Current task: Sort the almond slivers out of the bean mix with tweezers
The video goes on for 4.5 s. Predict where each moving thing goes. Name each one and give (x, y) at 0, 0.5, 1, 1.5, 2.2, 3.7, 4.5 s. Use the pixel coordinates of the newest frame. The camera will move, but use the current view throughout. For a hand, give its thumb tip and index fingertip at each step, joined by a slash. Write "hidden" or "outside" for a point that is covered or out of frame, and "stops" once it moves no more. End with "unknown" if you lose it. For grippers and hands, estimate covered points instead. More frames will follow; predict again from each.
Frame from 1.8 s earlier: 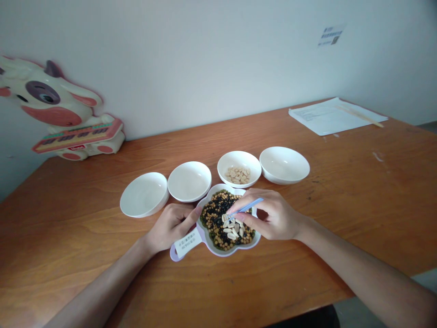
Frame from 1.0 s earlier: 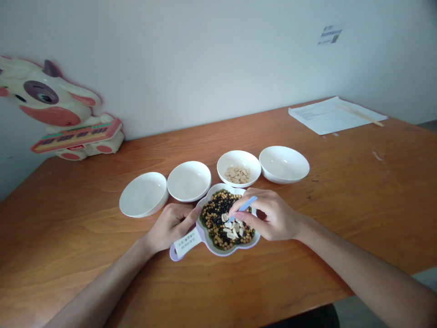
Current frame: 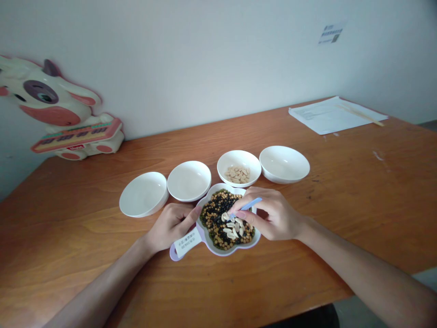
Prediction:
light blue tweezers: (246, 208) (281, 163) (270, 167) (262, 172) (244, 209) (272, 181) (275, 162)
pale almond sliver: (231, 218) (248, 157) hidden hidden hidden hidden hidden
pale almond sliver: hidden hidden hidden hidden (234, 232) (242, 199) hidden
right hand: (237, 212)/(231, 214) (268, 164)/(260, 156) (262, 168)/(255, 163) (254, 174)/(248, 166) (238, 215)/(236, 218) (256, 184)/(257, 187) (267, 160)/(262, 159)

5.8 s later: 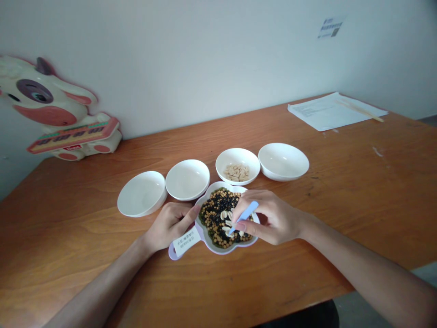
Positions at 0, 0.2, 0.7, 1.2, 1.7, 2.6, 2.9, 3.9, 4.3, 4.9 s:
light blue tweezers: (244, 217) (243, 220) (248, 204) (274, 164) (256, 178) (245, 196) (246, 195) (245, 197) (244, 197) (270, 178)
pale almond sliver: (229, 233) (229, 233) (230, 220) (243, 163) hidden hidden hidden hidden hidden hidden
pale almond sliver: hidden hidden hidden (233, 211) (233, 211) (233, 211) (233, 211) (233, 211) (232, 213) (234, 181)
right hand: (236, 228)/(236, 229) (236, 231)/(236, 235) (242, 209)/(230, 203) (264, 164)/(258, 162) (250, 182)/(245, 181) (237, 199)/(240, 203) (240, 199)/(237, 201) (238, 198)/(241, 205) (238, 199)/(239, 206) (262, 179)/(252, 178)

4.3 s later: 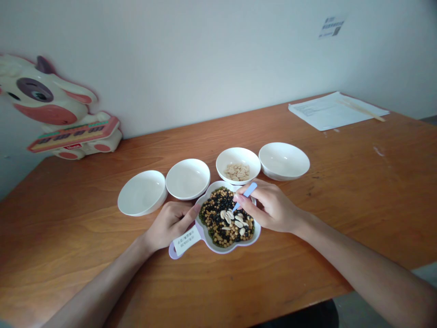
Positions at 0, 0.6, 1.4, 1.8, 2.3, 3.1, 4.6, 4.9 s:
light blue tweezers: (244, 197) (271, 178) (270, 167) (262, 184) (247, 194) (238, 201) (251, 206) (251, 204)
pale almond sliver: (232, 212) (234, 180) hidden hidden hidden hidden hidden hidden
right hand: (239, 199)/(239, 206) (263, 178)/(253, 178) (263, 170)/(257, 159) (256, 186)/(248, 184) (244, 197)/(239, 198) (237, 205)/(229, 203) (248, 202)/(243, 212) (248, 203)/(239, 209)

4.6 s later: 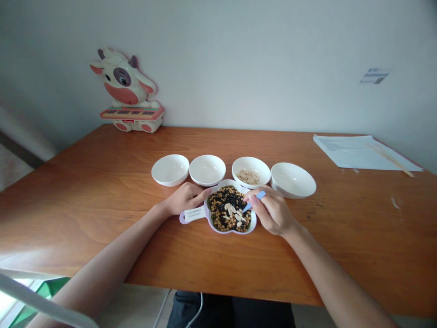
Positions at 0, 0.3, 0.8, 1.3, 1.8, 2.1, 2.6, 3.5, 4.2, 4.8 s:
pale almond sliver: hidden hidden hidden (243, 207) (236, 202) stops

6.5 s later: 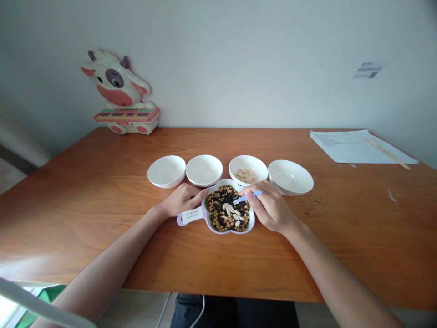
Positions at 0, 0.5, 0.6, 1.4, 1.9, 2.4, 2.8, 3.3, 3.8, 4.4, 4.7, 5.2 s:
light blue tweezers: (249, 196) (249, 195) (250, 194) (249, 196) (254, 196) (252, 193) (265, 186) (277, 176) (262, 180) (257, 183) (252, 191) (246, 195)
pale almond sliver: (236, 202) (237, 202) (237, 201) (238, 202) (237, 202) (235, 202) (242, 188) hidden hidden hidden hidden hidden
right hand: (249, 195)/(241, 199) (251, 192)/(244, 198) (254, 190)/(246, 197) (247, 192)/(245, 201) (256, 190)/(249, 200) (252, 186)/(246, 192) (268, 181)/(258, 182) (281, 172)/(270, 173) (253, 181)/(249, 175) (248, 188)/(246, 181) (245, 196)/(242, 192) (241, 200)/(238, 196)

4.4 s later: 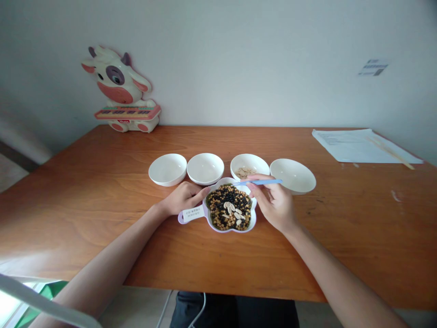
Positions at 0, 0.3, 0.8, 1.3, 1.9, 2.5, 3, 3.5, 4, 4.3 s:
light blue tweezers: (259, 182) (253, 190) (248, 194) (255, 186) (279, 170) (268, 175) (252, 194) (251, 198) (252, 195) (253, 193)
pale almond sliver: (231, 207) (231, 207) (231, 207) (233, 193) hidden hidden hidden hidden hidden hidden
right hand: (250, 187)/(247, 180) (247, 194)/(243, 191) (242, 199)/(239, 195) (249, 189)/(245, 187) (272, 171)/(267, 166) (259, 177)/(258, 172) (244, 194)/(246, 199) (243, 197)/(249, 205) (244, 197)/(244, 199) (246, 196)/(243, 197)

